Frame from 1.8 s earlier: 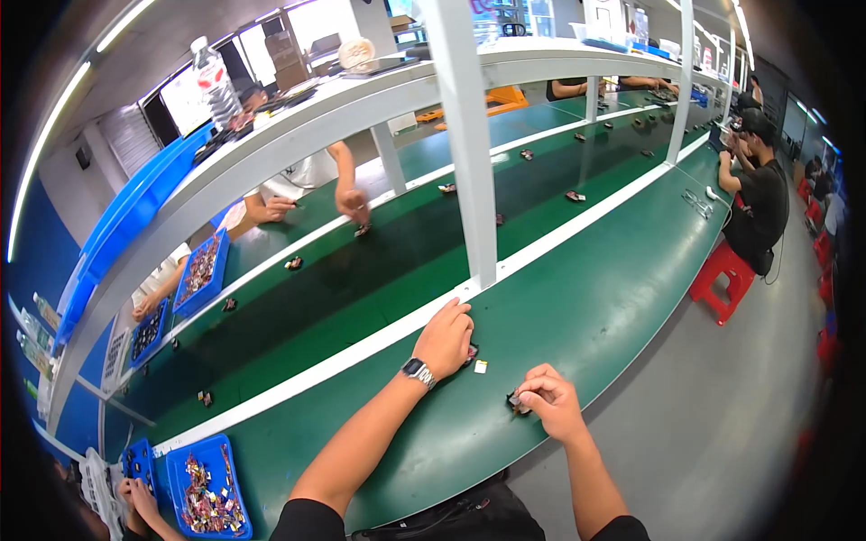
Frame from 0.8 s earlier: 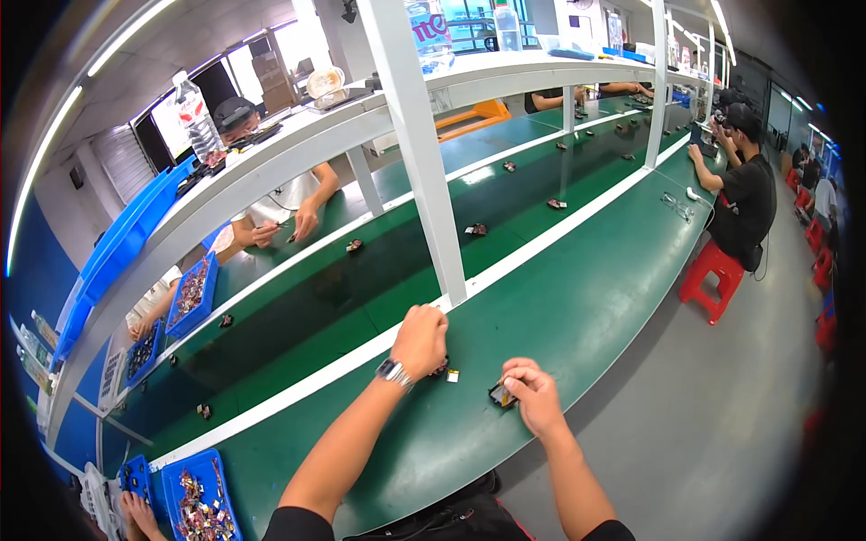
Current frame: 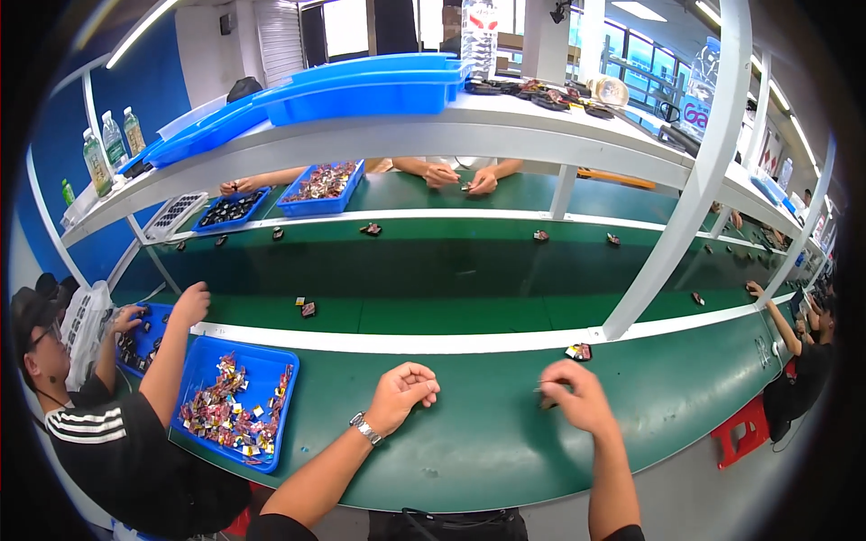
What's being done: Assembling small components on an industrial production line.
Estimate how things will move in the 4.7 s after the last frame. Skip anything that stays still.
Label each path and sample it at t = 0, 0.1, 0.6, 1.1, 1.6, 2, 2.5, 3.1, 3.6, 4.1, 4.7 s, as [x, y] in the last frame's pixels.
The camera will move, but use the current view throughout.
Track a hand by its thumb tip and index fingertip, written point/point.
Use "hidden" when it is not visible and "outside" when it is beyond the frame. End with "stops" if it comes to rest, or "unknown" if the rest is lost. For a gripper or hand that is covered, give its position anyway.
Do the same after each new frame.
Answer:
small black housing with circuit board and battery: [547, 398] [493, 404] [442, 399] [440, 400] [439, 396] [443, 401] [443, 402] [448, 408] [454, 417] [444, 396] [446, 388]
left hand: [431, 384]/[431, 379] [430, 384]/[431, 376] [426, 391]/[424, 379] [423, 392]/[422, 379] [425, 395]/[423, 377] [428, 398]/[428, 378] [428, 401]/[429, 379] [432, 399]/[436, 380] [441, 413]/[442, 402] [442, 398]/[445, 377] [436, 393]/[443, 378]
right hand: [546, 388]/[546, 389] [491, 395]/[491, 396] [443, 397]/[442, 393] [440, 395]/[439, 392] [441, 398]/[437, 394] [443, 400]/[440, 395] [443, 400]/[440, 396] [445, 409]/[439, 405] [453, 417]/[447, 415] [447, 386]/[442, 383] [454, 396]/[452, 392]

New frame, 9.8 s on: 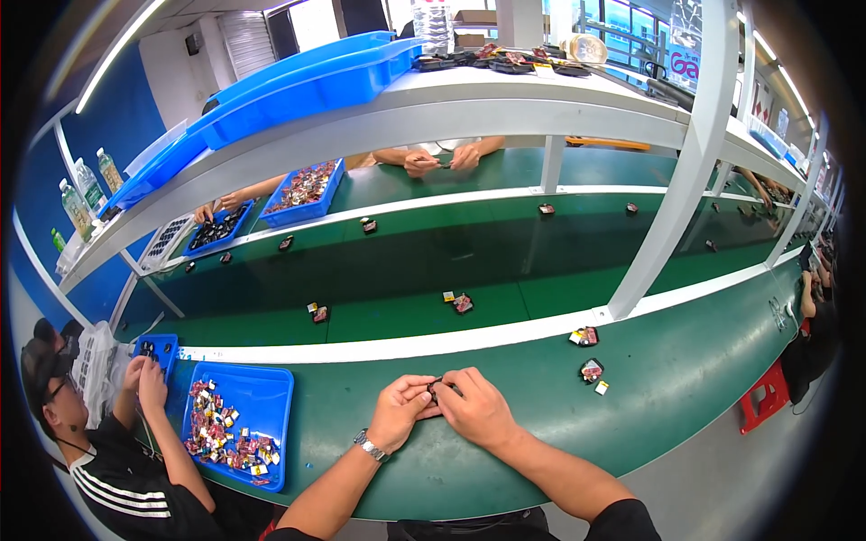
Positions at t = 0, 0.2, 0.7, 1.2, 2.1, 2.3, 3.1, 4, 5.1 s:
small black housing with circuit board and battery: [437, 390] [437, 388] [441, 389] [447, 378] [555, 272] [566, 274] stops
small black housing with circuit board and battery: [461, 303] [461, 303] [461, 303] [461, 303] [461, 303] [513, 301] [405, 406] [415, 392] [423, 392]
right hand: [446, 398]/[440, 387] [445, 398]/[439, 387] [444, 398]/[438, 391] [437, 391]/[434, 376] [540, 274]/[547, 262] [489, 301]/[513, 283] [444, 406]/[426, 380] [443, 398]/[441, 393] [436, 396]/[432, 386]

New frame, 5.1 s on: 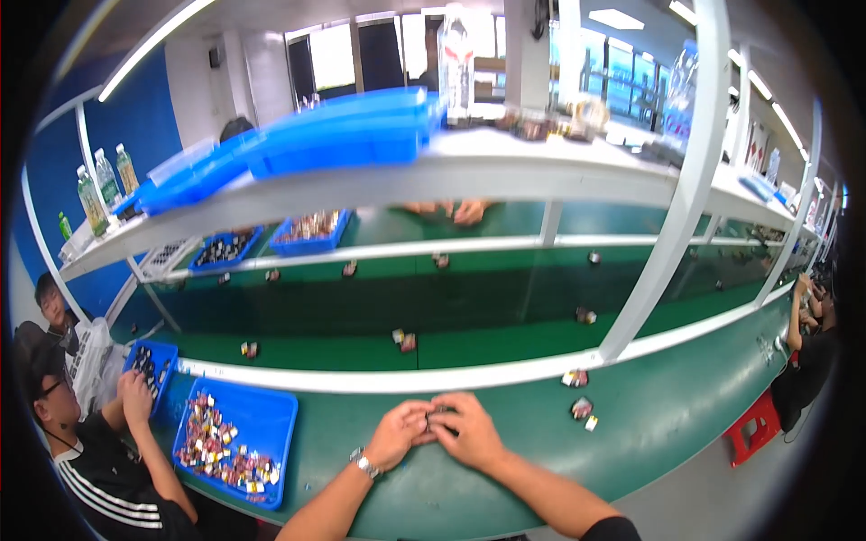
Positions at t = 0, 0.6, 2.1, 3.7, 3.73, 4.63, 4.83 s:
small black housing with circuit board and battery: [432, 422] [431, 425] [428, 411] [542, 332] stops
small black housing with circuit board and battery: [406, 341] [406, 341] [406, 341] [482, 339] [481, 339] [430, 407] [424, 403]
left hand: [425, 421]/[431, 408] [429, 417]/[433, 405] [426, 421]/[434, 407] [385, 389]/[389, 388] [388, 389]/[392, 389] [422, 409]/[431, 396] [425, 410]/[433, 399]
right hand: [437, 430]/[434, 420] [437, 429]/[432, 417] [443, 425]/[438, 416] [454, 346]/[473, 333] [458, 344]/[475, 332] [448, 422]/[435, 403] [445, 419]/[437, 405]

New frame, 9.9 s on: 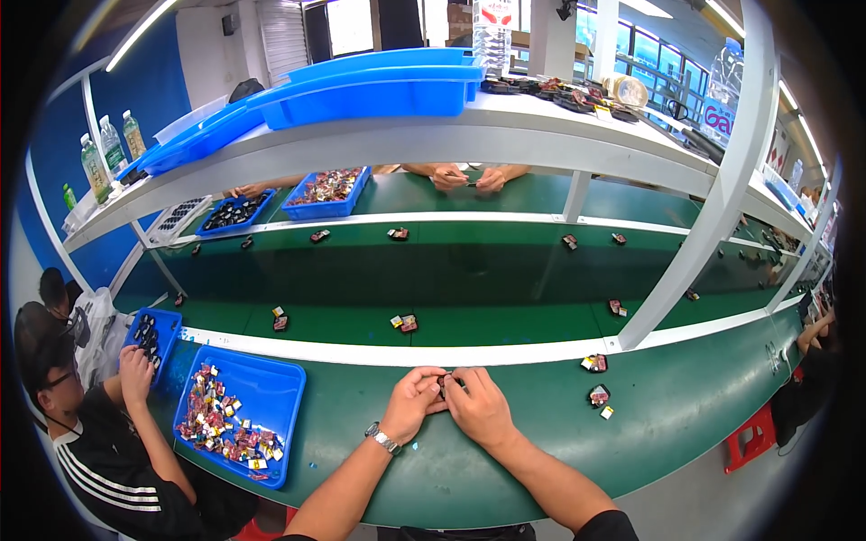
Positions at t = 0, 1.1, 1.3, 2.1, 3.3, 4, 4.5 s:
small black housing with circuit board and battery: [444, 384] [454, 383] [452, 383] [450, 388] [530, 314] stops
small black housing with circuit board and battery: [407, 323] [407, 323] [407, 323] [407, 323] [469, 324] [444, 387] [435, 387]
right hand: [453, 390]/[450, 381] [452, 382]/[456, 373] [450, 385]/[454, 375] [447, 390]/[453, 381] [464, 329]/[485, 311] [447, 392]/[448, 373] [450, 398]/[447, 389]

